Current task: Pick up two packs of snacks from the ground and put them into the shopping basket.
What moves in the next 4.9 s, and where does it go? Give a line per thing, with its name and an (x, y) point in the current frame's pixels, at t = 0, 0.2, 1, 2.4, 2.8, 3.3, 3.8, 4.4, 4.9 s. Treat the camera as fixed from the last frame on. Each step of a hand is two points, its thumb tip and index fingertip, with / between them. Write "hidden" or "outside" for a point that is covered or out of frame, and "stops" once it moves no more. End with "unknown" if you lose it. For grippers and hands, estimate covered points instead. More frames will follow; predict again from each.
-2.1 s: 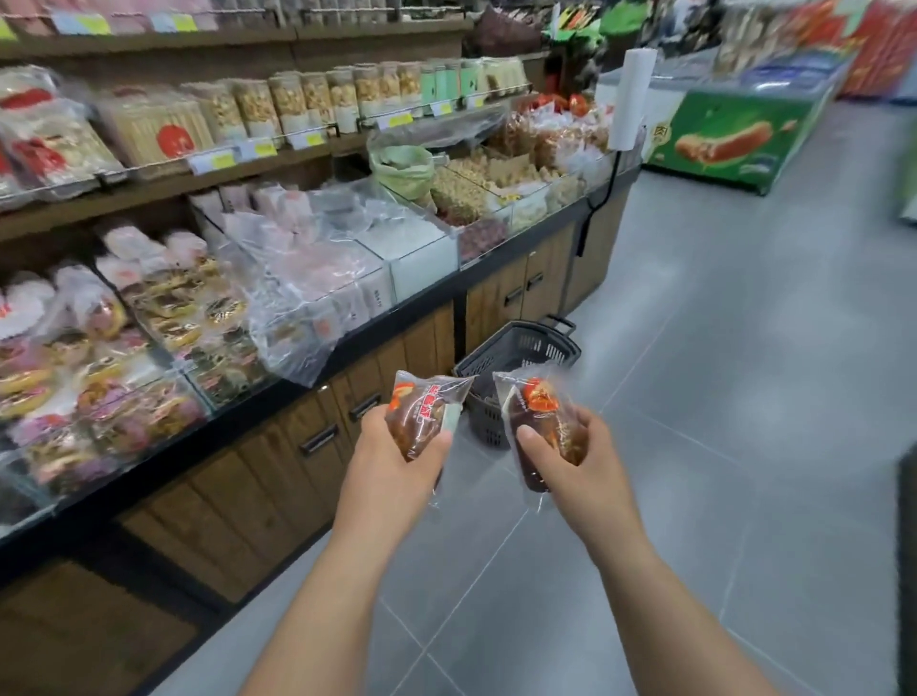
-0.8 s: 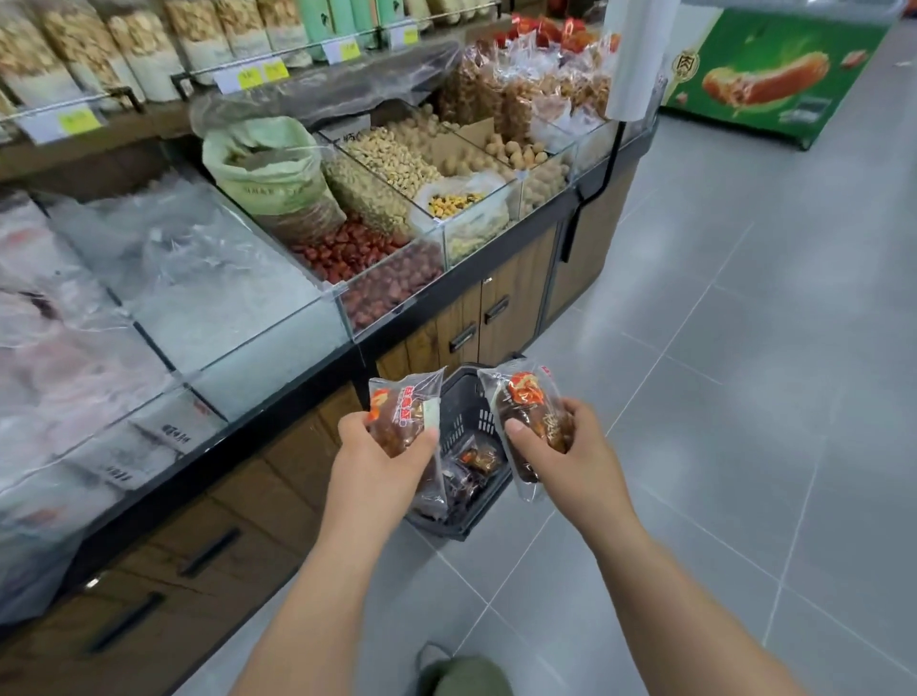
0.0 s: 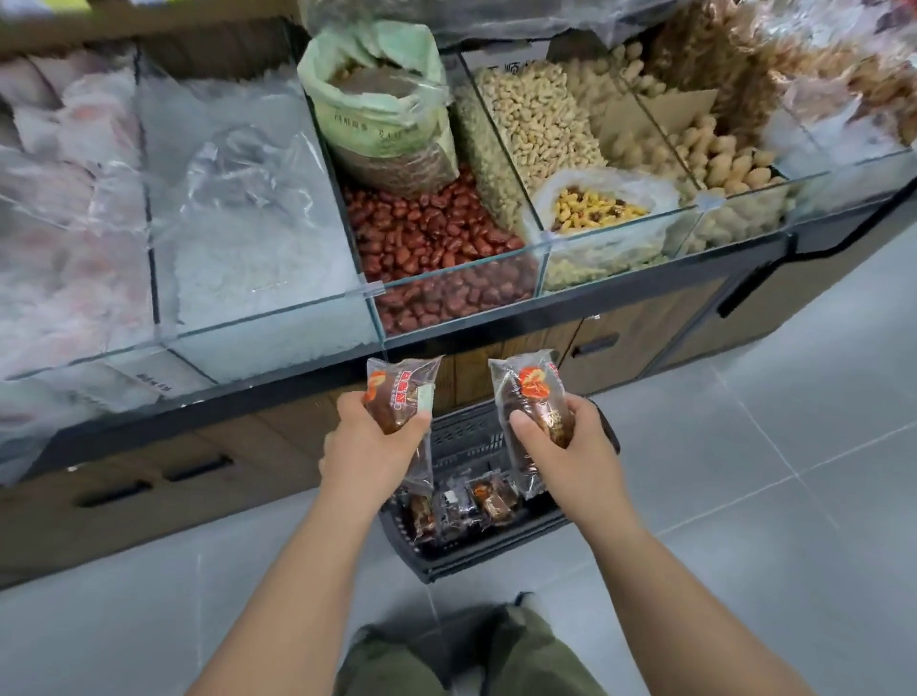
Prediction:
brown snack pack with red label: (398, 400) (401, 405) (424, 499) (427, 546) (427, 546) hidden hidden hidden hidden
brown snack pack with orange label: (533, 409) (534, 400) (482, 488) (484, 531) (484, 531) hidden hidden hidden hidden
left hand: (429, 405)/(373, 395) (426, 412)/(376, 408) (442, 498)/(417, 501) (262, 396)/(277, 396) (146, 465)/(165, 445) unknown
right hand: (516, 412)/(548, 390) (518, 405)/(542, 387) (463, 500)/(492, 493) (338, 406)/(343, 363) (296, 407)/(274, 360) unknown

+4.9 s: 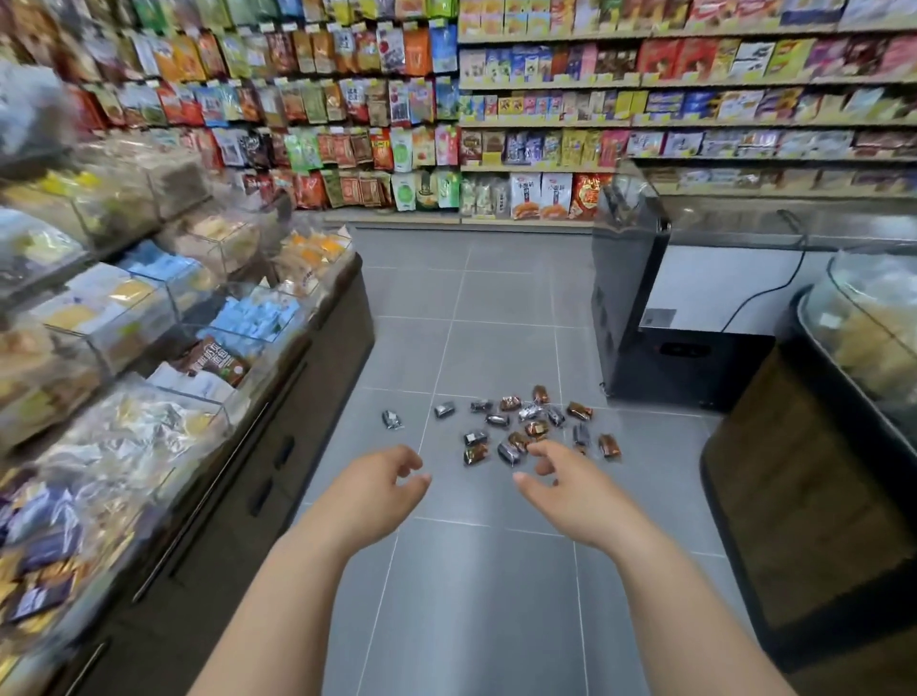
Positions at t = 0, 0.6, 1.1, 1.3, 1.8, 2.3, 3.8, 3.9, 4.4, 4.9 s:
dark snack pack in clear wrapper: (390, 419) (390, 419) (390, 419) (390, 419) (390, 419) (390, 419) (391, 401) (393, 388) (385, 286) (376, 192)
dark snack pack in clear wrapper: (444, 409) (444, 409) (444, 409) (444, 409) (444, 409) (444, 409) (440, 395) (434, 382) (413, 283) (408, 191)
left hand: (429, 466)/(421, 458) (358, 306)/(355, 310) (370, 256)/(365, 258) (379, 244)/(373, 246) (383, 264)/(375, 266) (389, 328)/(382, 328) (398, 405)/(388, 399) (400, 392)/(390, 385) (392, 292)/(382, 283) (385, 198)/(372, 190)
right hand: (513, 469)/(523, 440) (422, 308)/(436, 304) (419, 259)/(430, 260) (420, 246)/(429, 248) (419, 259)/(428, 264) (422, 324)/(432, 330) (433, 398)/(443, 389) (428, 386)/(436, 374) (406, 286)/(420, 280) (401, 198)/(419, 184)

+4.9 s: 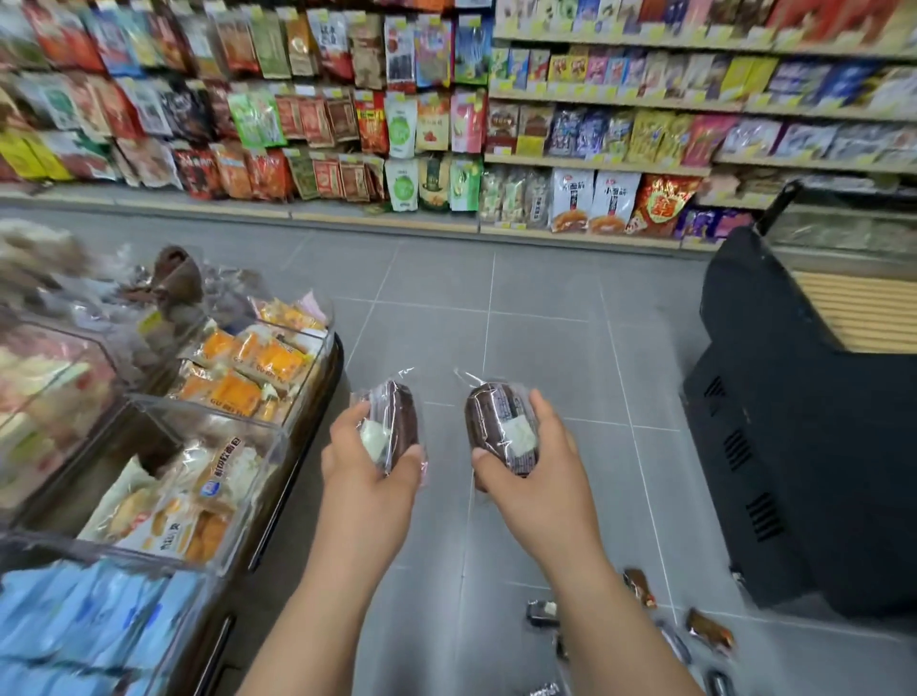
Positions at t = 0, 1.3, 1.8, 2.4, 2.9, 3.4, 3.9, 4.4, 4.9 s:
dark snack pack in clear wrapper: (390, 423) outside hidden hidden hidden hidden hidden hidden hidden
dark snack pack in clear wrapper: (502, 425) outside hidden hidden hidden hidden hidden hidden hidden
left hand: (422, 444)/(375, 396) outside unknown
right hand: (476, 449)/(528, 382) outside unknown

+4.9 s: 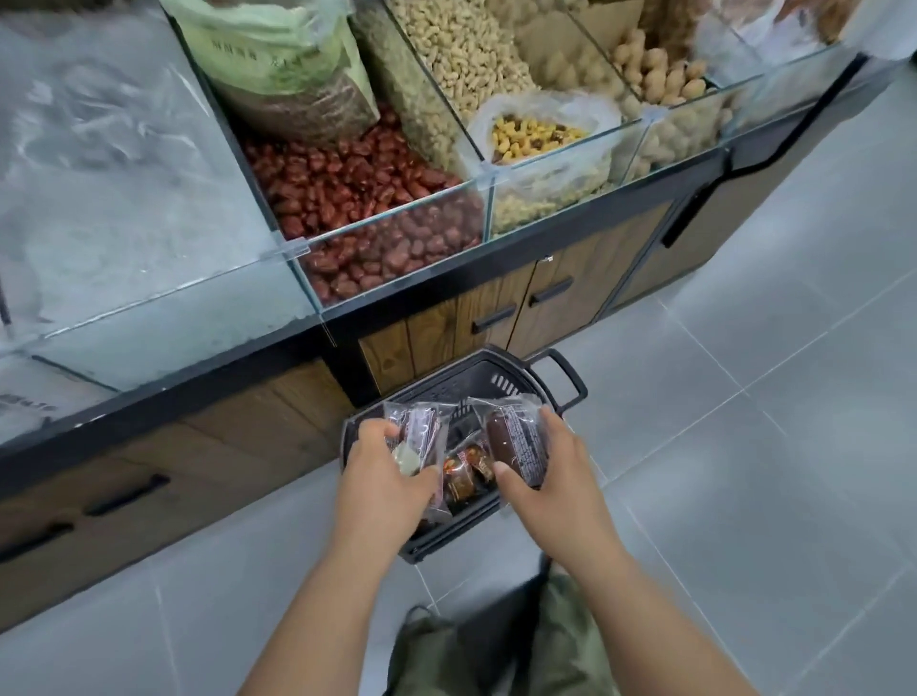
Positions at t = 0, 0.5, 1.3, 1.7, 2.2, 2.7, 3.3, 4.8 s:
dark snack pack in clear wrapper: (417, 438) (428, 442) (435, 468) hidden hidden hidden hidden hidden
dark snack pack in clear wrapper: (516, 439) (479, 431) (477, 443) hidden hidden hidden hidden hidden
left hand: (435, 464)/(398, 427) (441, 453)/(414, 441) (440, 466)/(424, 458) (410, 382)/(407, 369) (378, 298)/(390, 293) (231, 372)/(235, 367) outside unknown
right hand: (494, 463)/(537, 398) (470, 454)/(483, 415) (464, 460)/(474, 425) (463, 379)/(463, 356) (465, 291)/(453, 260) (353, 301)/(324, 273) outside unknown

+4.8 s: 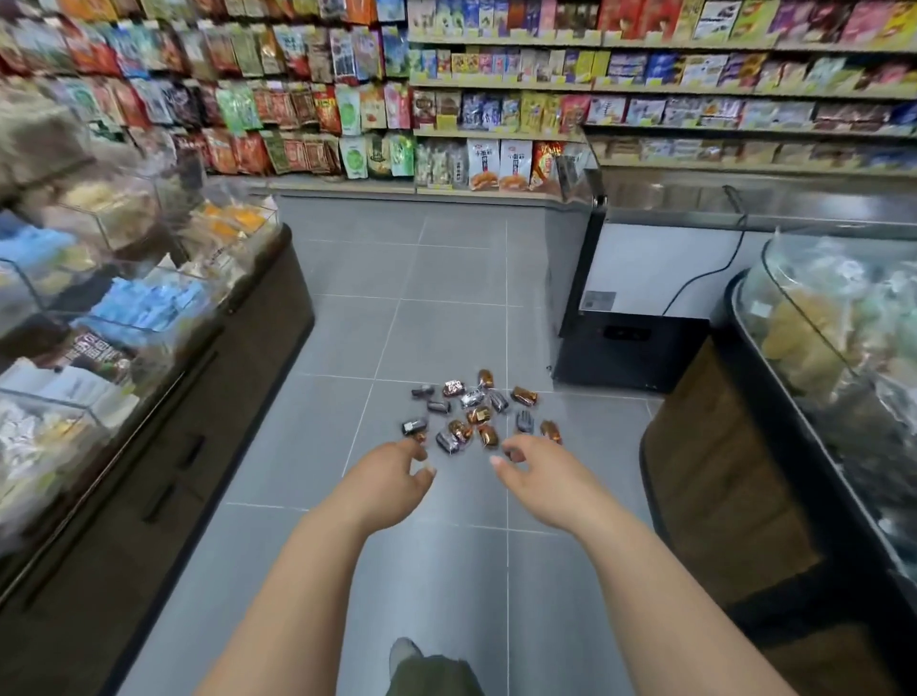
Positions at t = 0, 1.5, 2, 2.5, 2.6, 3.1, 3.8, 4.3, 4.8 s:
brown snack pack with red and orange label: (420, 438) (420, 438) (420, 438) (420, 438) (417, 439) (419, 435) (413, 292) (432, 195) (452, 180)
dark snack pack with printed wrapper: (447, 442) (447, 442) (447, 442) (447, 442) (444, 442) (441, 447) (447, 298) (478, 195) (498, 194)
left hand: (431, 460)/(423, 447) (416, 291)/(412, 289) (412, 377)/(410, 374) (414, 435)/(417, 426) (417, 442)/(420, 431) (418, 437)/(418, 425) (417, 295)/(410, 279) (436, 199)/(429, 180) (451, 183)/(453, 166)
right hand: (492, 453)/(500, 441) (451, 288)/(457, 283) (444, 375)/(450, 369) (442, 435)/(449, 425) (443, 442)/(449, 429) (446, 440)/(449, 439) (449, 295)/(453, 290) (479, 195)/(485, 184) (496, 192)/(509, 179)

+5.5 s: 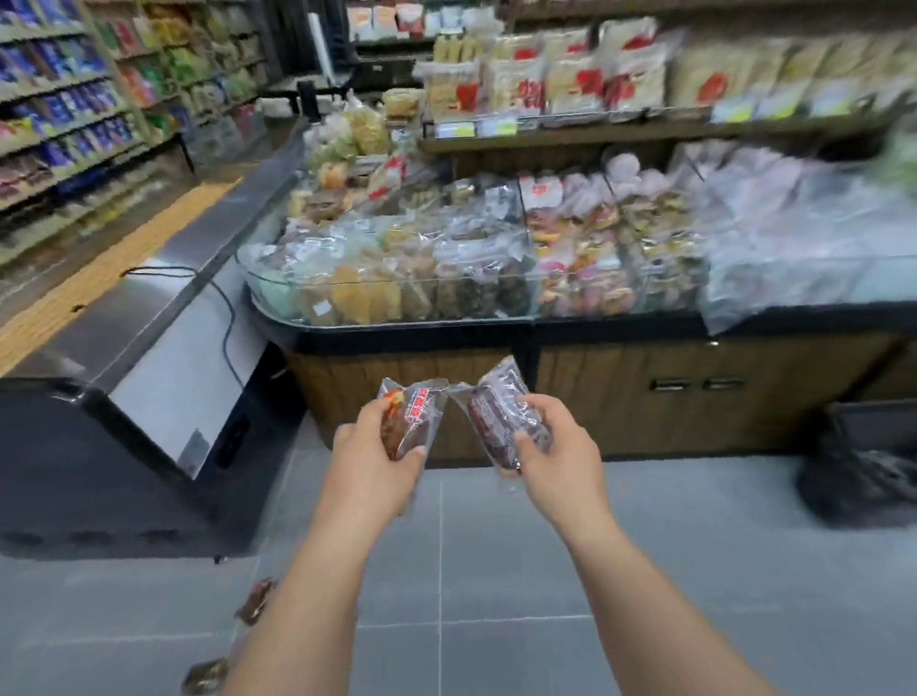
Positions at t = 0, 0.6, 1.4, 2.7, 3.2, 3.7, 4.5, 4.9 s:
brown snack pack with red and orange label: (410, 419) outside outside outside outside (885, 461) hidden hidden
dark snack pack with printed wrapper: (503, 418) outside outside outside outside outside hidden hidden
left hand: (422, 440)/(391, 388) outside outside outside outside (902, 470)/(866, 464) outside outside
right hand: (518, 431)/(515, 398) outside outside outside outside outside outside outside

